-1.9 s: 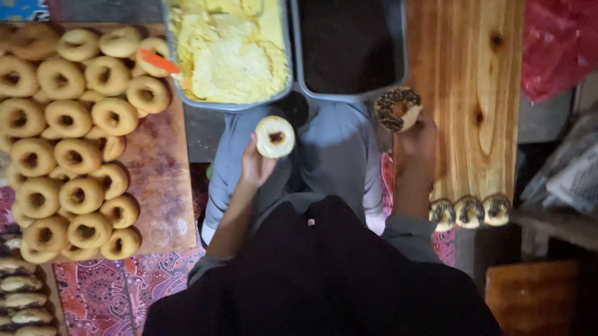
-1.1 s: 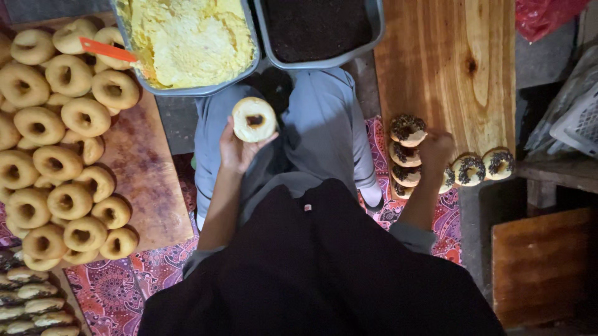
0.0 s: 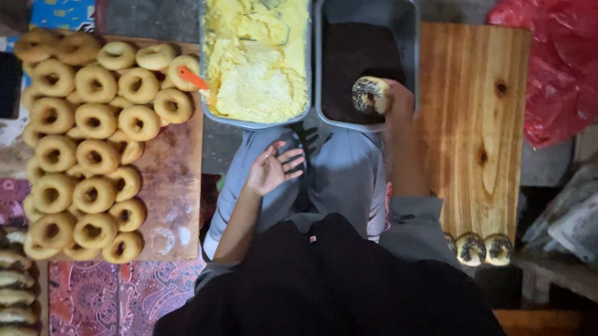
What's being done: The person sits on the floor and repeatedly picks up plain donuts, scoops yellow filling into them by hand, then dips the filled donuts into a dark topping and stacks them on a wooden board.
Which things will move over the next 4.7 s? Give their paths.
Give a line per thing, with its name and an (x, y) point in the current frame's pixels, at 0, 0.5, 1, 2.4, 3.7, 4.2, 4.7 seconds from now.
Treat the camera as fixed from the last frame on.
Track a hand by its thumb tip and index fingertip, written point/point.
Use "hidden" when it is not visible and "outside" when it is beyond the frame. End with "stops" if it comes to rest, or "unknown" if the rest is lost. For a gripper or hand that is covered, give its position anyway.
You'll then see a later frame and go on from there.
cream and chocolate donut: (371, 95) (430, 169) (426, 181) (423, 177) hidden hidden (387, 186)
ring donut: (173, 105) (173, 105) (173, 105) (173, 105) (173, 105) (171, 102) (233, 145)
ring donut: (138, 123) (138, 123) (138, 123) (138, 123) (105, 122) (127, 114) (202, 169)
left hand: (270, 148)/(283, 143) (268, 146)/(282, 141) (270, 150)/(283, 145) (268, 148)/(281, 143) (121, 120)/(112, 121) (165, 108)/(144, 113) (211, 169)/(203, 151)
right hand: (384, 89)/(376, 80) (446, 178)/(450, 167) (436, 199)/(455, 191) (407, 182)/(448, 170) (319, 95)/(322, 94) (318, 91)/(321, 91) (282, 127)/(277, 121)

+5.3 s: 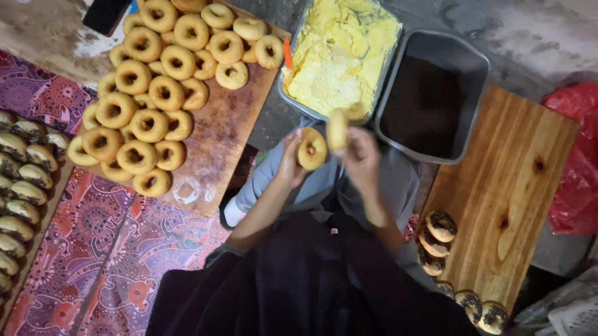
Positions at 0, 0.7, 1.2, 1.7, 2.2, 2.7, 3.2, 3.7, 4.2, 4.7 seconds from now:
ring donut: (337, 131) (331, 91) (325, 94) (302, 126) (335, 126) (339, 132) (345, 133) (351, 136) (373, 114) (335, 141)
ring donut: (310, 148) (284, 128) (292, 126) (289, 133) (319, 124) (316, 134) (317, 142) (336, 134) (326, 138) (320, 138)
left hand: (298, 135)/(302, 135) (265, 121)/(289, 121) (268, 117)/(295, 113) (278, 119)/(301, 116) (313, 135)/(314, 113) (297, 126)/(323, 119) (296, 122)/(324, 125) (338, 155)/(333, 135) (302, 130)/(327, 123) (308, 130)/(328, 126)
right hand: (338, 149)/(348, 132) (319, 107)/(319, 93) (315, 105)/(313, 87) (308, 141)/(303, 122) (348, 125)/(342, 122) (334, 153)/(341, 128) (337, 158)/(339, 139) (371, 128)/(356, 117) (362, 130)/(372, 111) (341, 166)/(341, 138)

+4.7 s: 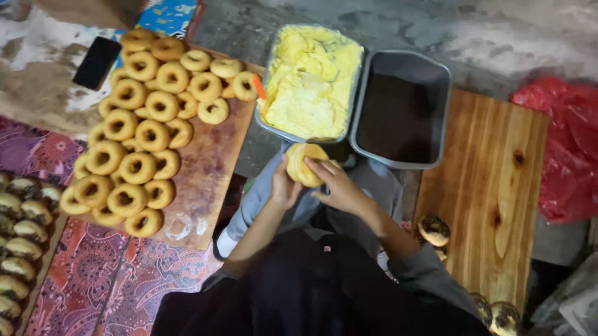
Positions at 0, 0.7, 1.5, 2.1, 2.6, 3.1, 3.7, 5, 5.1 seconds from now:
ring donut: (311, 164) (385, 128) (440, 215) (431, 229) stops
ring donut: (296, 162) (309, 182) (311, 178) (352, 199) (382, 137) (442, 196) (430, 209) stops
golden-brown ring donut: (92, 189) (92, 189) (92, 189) (92, 189) (92, 189) (92, 189) (92, 189) (73, 204) (76, 201)
ring donut: (126, 200) (126, 200) (126, 200) (126, 200) (126, 200) (126, 200) (126, 200) (96, 215) (62, 204)
left hand: (284, 156)/(304, 151) (291, 167)/(316, 169) (299, 165)/(321, 165) (338, 175)/(351, 185) (308, 162)/(324, 166) (311, 159)/(325, 162) (313, 164)/(326, 167) (75, 205)/(40, 228) (76, 200)/(37, 215)
right hand: (319, 188)/(315, 161) (394, 129)/(397, 120) (456, 221)/(458, 214) (375, 188)/(360, 180) (380, 136)/(380, 127) (465, 204)/(461, 195) (448, 219)/(465, 212) (390, 190)/(398, 184) (375, 191)/(382, 186)

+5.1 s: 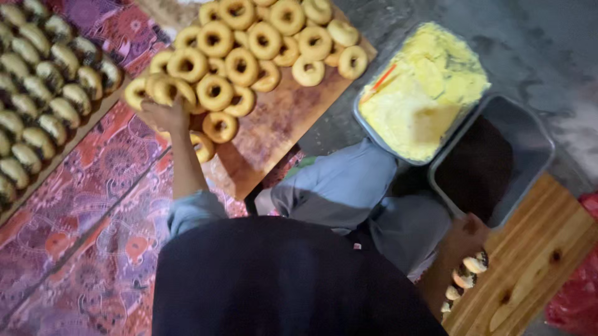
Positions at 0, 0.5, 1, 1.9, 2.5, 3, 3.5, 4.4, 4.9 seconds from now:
golden-brown ring donut: (171, 91) (391, 139) (421, 102) (414, 109) (406, 121) (412, 156) (479, 169) outside outside
ring donut: (159, 89) (342, 137) (362, 127) (366, 130) (375, 143) (385, 142) (392, 175) stops
left hand: (177, 92)/(140, 91) (347, 138)/(340, 128) (346, 110)/(365, 117) (346, 112)/(369, 115) (368, 122)/(384, 122) (376, 125)/(399, 129) (382, 156)/(399, 165) (389, 156)/(403, 166) (388, 157)/(404, 167)
right hand: (463, 216)/(473, 215) (381, 144)/(389, 131) (405, 111)/(410, 98) (399, 117)/(406, 101) (389, 141)/(400, 124) (405, 182)/(409, 155) (472, 178)/(480, 166) outside outside

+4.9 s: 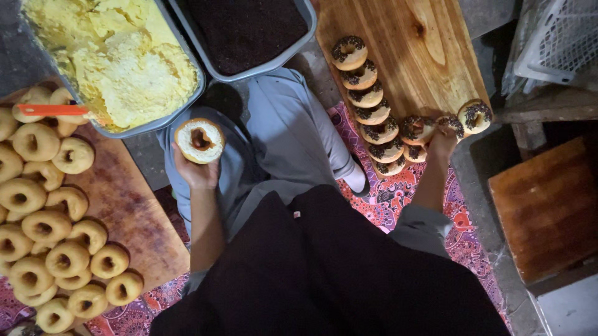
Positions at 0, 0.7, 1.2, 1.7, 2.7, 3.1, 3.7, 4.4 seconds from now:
ring donut: (199, 140) (251, 136) (233, 38) (356, 63) (407, 112) (407, 112) (406, 108) hidden
left hand: (171, 144)/(190, 129) (222, 126)/(240, 121) (183, 133)/(198, 124) (180, 135)/(196, 123) (181, 136)/(198, 124) (181, 136)/(198, 124) (180, 138)/(196, 125) (146, 177)/(153, 166)
right hand: (439, 125)/(438, 123) (258, 112)/(245, 108) (238, 49)/(233, 41) (383, 60)/(380, 59) (417, 144)/(441, 120) (403, 144)/(436, 114) (394, 122)/(425, 87) (381, 112)/(412, 83)

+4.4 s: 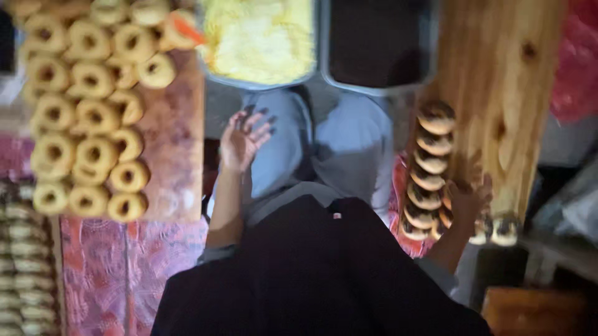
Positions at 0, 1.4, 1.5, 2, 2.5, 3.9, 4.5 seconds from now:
plain ring donut: (94, 155) (276, 150) (275, 150) (252, 115) (265, 127) (221, 95) (226, 95)
plain ring donut: (96, 117) (309, 129) (322, 133) (368, 142) (371, 136) (255, 71) (256, 60)
left hand: (230, 124)/(240, 118) (263, 155)/(263, 128) (265, 152)/(268, 122) (249, 118)/(257, 81) (263, 132)/(278, 85) (187, 91)/(207, 81) (195, 90)/(209, 79)
right hand: (448, 183)/(490, 175) (288, 149)/(291, 121) (310, 139)/(310, 120) (375, 154)/(370, 147) (378, 146)/(373, 137) (215, 87)/(205, 70) (215, 77)/(204, 60)

